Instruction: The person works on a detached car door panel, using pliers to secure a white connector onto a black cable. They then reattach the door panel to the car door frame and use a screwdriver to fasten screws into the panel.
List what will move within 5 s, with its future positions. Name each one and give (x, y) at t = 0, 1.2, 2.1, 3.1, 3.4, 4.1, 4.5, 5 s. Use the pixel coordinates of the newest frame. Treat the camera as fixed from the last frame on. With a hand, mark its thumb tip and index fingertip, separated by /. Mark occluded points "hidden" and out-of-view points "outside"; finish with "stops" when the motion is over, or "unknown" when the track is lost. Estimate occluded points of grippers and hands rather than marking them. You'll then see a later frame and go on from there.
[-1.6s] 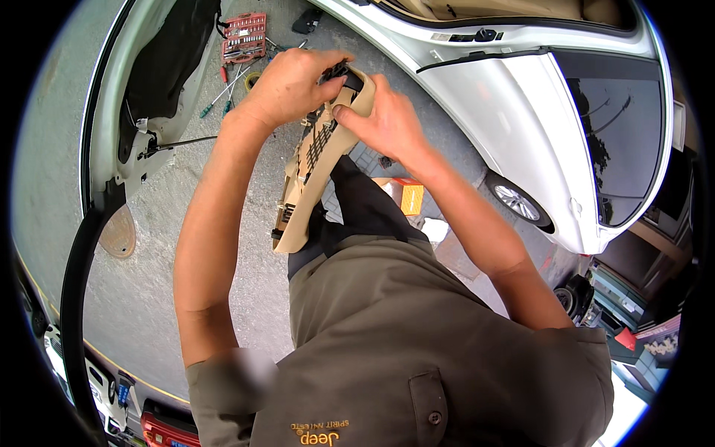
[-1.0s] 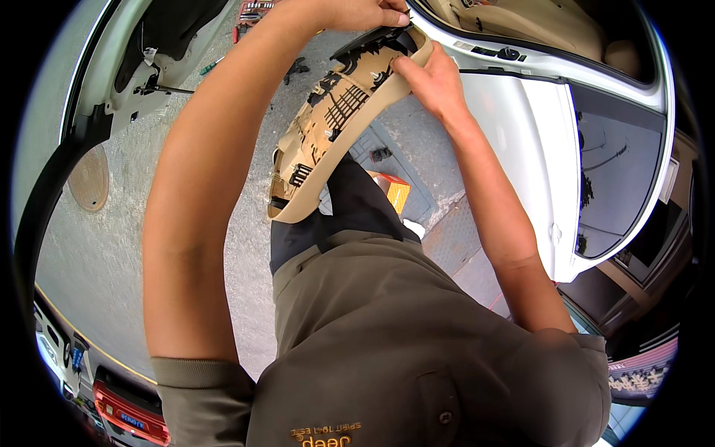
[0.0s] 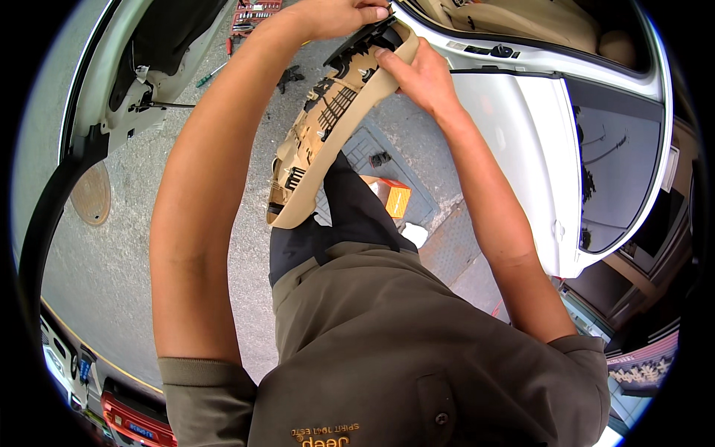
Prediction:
beige car door panel: (327, 129) (323, 127) (329, 147) (326, 137) (326, 148) (329, 126) (327, 130) (294, 143)
long black window seal strip: (360, 39) (333, 34) (339, 50) (359, 53) (367, 55) (372, 62) (378, 70) (310, 79)
left hand: (375, 18)/(375, 15) (325, 43)/(328, 17) (324, 57)/(350, 40) (355, 61)/(369, 43) (357, 75)/(358, 41) (360, 156)/(356, 131) (355, 164)/(351, 143) (281, 178)/(269, 166)
right hand: (379, 57)/(397, 51) (328, 71)/(365, 58) (344, 91)/(370, 74) (369, 95)/(389, 70) (367, 90)/(389, 71) (390, 102)/(411, 86) (402, 109)/(409, 96) (400, 111)/(384, 118)

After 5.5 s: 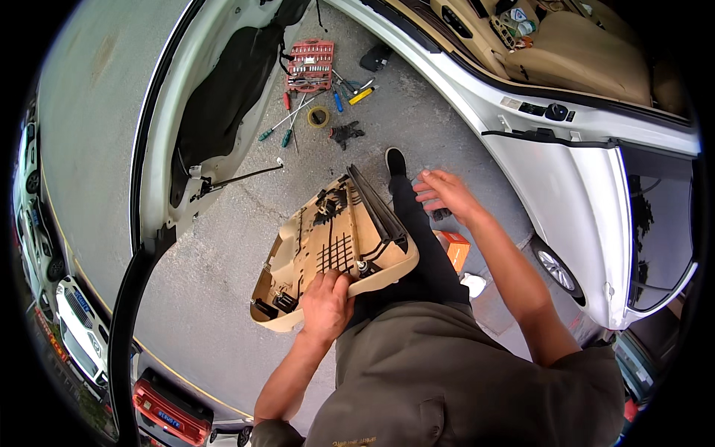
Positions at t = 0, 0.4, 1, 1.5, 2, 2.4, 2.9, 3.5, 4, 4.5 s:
beige car door panel: (330, 244) (334, 232) (357, 205) (325, 196) (309, 179) (308, 179) (357, 162) (355, 160) (334, 186) (327, 191)
long black window seal strip: (377, 206) (381, 197) (399, 156) (317, 157) (316, 133) (314, 130) (362, 104) (364, 117) (356, 123) (358, 125)
blue-handled pry tool: (337, 99) (337, 99) (337, 99) (337, 99) (335, 97) (335, 105) (434, 118) (412, 94) (386, 93) hidden
left hand: (350, 293)/(348, 282) (358, 287)/(361, 272) (405, 228)/(402, 208) (322, 236)/(309, 231) (316, 177)/(295, 176) (316, 176)/(295, 172) (375, 173)/(356, 154) (370, 176)/(366, 160) (367, 177)/(364, 160) (374, 177)/(372, 160)
right hand: (426, 170)/(420, 180) (376, 201)/(377, 206) (398, 155)/(398, 161) (374, 125)/(377, 125) (338, 111)/(340, 108) (339, 117)/(343, 116) (440, 138)/(437, 144) (432, 93)/(430, 86) (403, 85)/(400, 76) (392, 90)/(387, 82)

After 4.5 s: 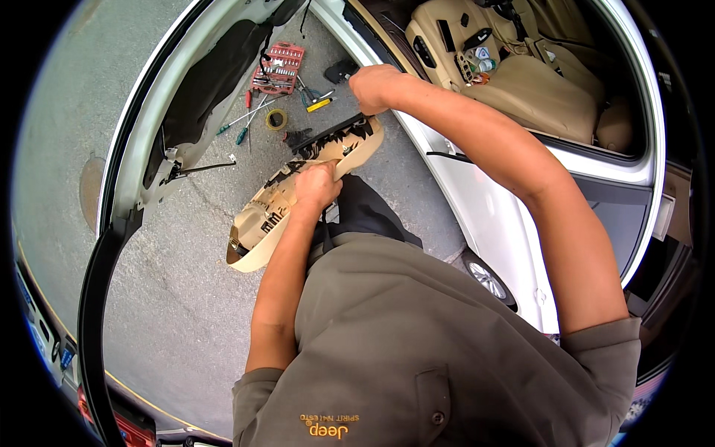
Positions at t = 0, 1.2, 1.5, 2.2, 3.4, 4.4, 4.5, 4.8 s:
beige car door panel: (293, 190) (287, 184) (282, 190) (305, 189) (288, 188) (317, 199) (317, 199) (322, 195)
long black window seal strip: (331, 133) (327, 122) (321, 124) (342, 127) (331, 127) (342, 147) (341, 145) (341, 139)
blue-handled pry tool: hidden (374, 105) (363, 108) (366, 113) (344, 153) (306, 197) (303, 198) (318, 182)
left hand: (337, 182)/(336, 166) (330, 177)/(328, 163) (331, 180)/(327, 164) (328, 136)/(335, 123) (328, 154)/(337, 162) (315, 183)/(316, 185) (316, 183)/(317, 184) (320, 170)/(321, 180)
right hand: (373, 108)/(368, 100) (394, 106)/(403, 107) (380, 112)/(385, 106) (375, 128)/(381, 125) (356, 177)/(355, 162) (353, 160)/(354, 144) (351, 157)/(353, 142) (348, 141)/(358, 138)

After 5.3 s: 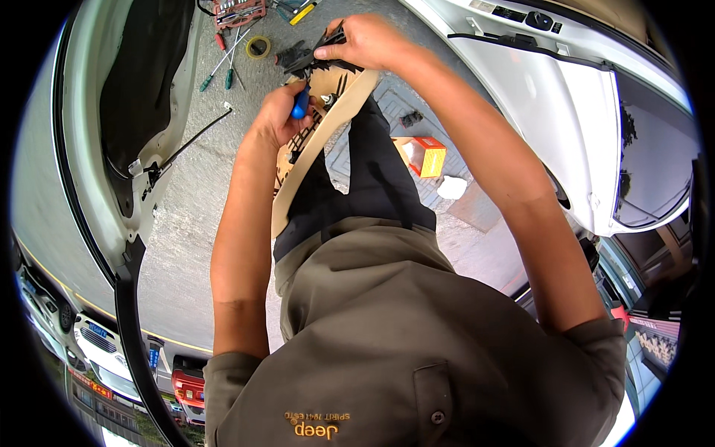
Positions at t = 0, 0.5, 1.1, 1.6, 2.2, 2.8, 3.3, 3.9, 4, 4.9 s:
beige car door panel: (316, 132) (298, 136) (292, 136) (291, 135) (288, 133) (291, 137) (294, 133) (298, 132) stops
long black window seal strip: (315, 53) (319, 42) (314, 40) (314, 39) (304, 38) (312, 41) (307, 44) (316, 41) (320, 40) (302, 41)
blue-handled pry tool: (302, 101) (283, 96) (282, 85) (278, 70) (281, 51) (284, 75) (282, 80) (296, 64) (299, 74) (279, 95)
left hand: (305, 86)/(312, 91) (283, 99)/(281, 101) (282, 92)/(277, 90) (274, 73)/(268, 71) (287, 57)/(270, 59) (285, 78)/(276, 78) (281, 87)/(275, 84) (301, 68)/(288, 76) (299, 81)/(286, 88) (278, 102)/(277, 101)
right hand: (317, 55)/(335, 40) (304, 54)/(330, 41) (305, 54)/(318, 33) (303, 55)/(327, 41) (295, 54)/(315, 40) (303, 54)/(322, 38) (311, 54)/(327, 35) (316, 53)/(326, 34) (319, 54)/(328, 32) (301, 49)/(311, 29)

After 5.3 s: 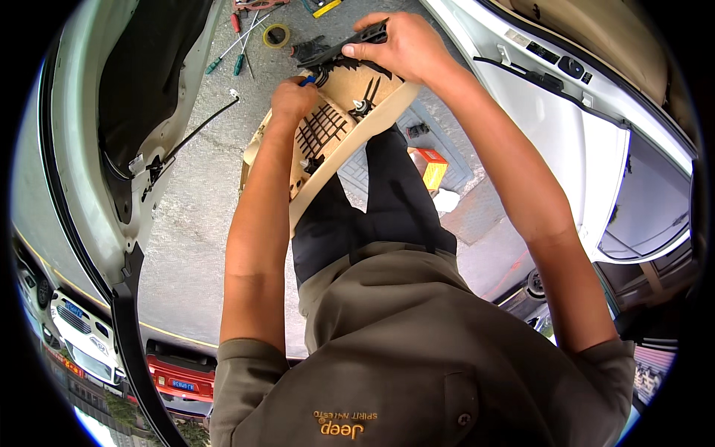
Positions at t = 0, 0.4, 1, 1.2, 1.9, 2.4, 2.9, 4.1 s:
beige car door panel: (330, 136) (327, 135) (340, 134) (342, 132) (331, 127) (326, 100) (334, 102) (324, 115)
long black window seal strip: (344, 47) (347, 44) (356, 44) (347, 40) (344, 41) (309, 41) (319, 38) (337, 9)
blue-handled pry tool: (309, 80) (303, 74) (308, 73) (308, 77) (297, 82) hidden hidden (288, 148)
left hand: (311, 84)/(305, 80) (308, 72)/(303, 76) (318, 71)/(318, 79) (318, 77)/(314, 81) (292, 82)/(286, 85) (295, 74)/(291, 81) (294, 69)/(290, 78) (326, 132)/(321, 140)
right hand: (348, 53)/(364, 34) (344, 55)/(361, 32) (351, 59)/(369, 38) (337, 55)/(355, 34) (348, 52)/(368, 42) (308, 31)/(328, 24) (304, 44)/(323, 30) (352, 3)/(362, 22)

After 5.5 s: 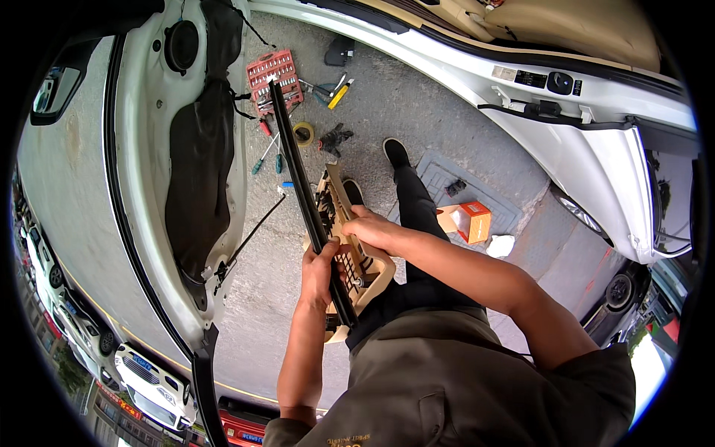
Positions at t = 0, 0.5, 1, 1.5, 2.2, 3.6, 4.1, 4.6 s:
beige car door panel: (349, 255) (321, 273) (337, 300) (407, 253) (498, 198) (493, 158) (496, 147) (523, 164)
long black window seal strip: (306, 201) (286, 260) (332, 278) (432, 269) (363, 153) (362, 163) stops
left hand: (337, 241)/(337, 243) (322, 312)/(317, 307) (327, 396)/(323, 377) (337, 361)/(335, 341) (356, 262)/(343, 265) (369, 271)/(357, 272) (377, 262)/(367, 262) (370, 240)/(372, 247)
right hand: (345, 227)/(349, 221) (331, 259)/(301, 247) (367, 309)/(348, 295) (409, 299)/(395, 270) (494, 214)/(500, 201) (490, 164)/(494, 149) (502, 160)/(509, 144) (434, 171)/(420, 172)

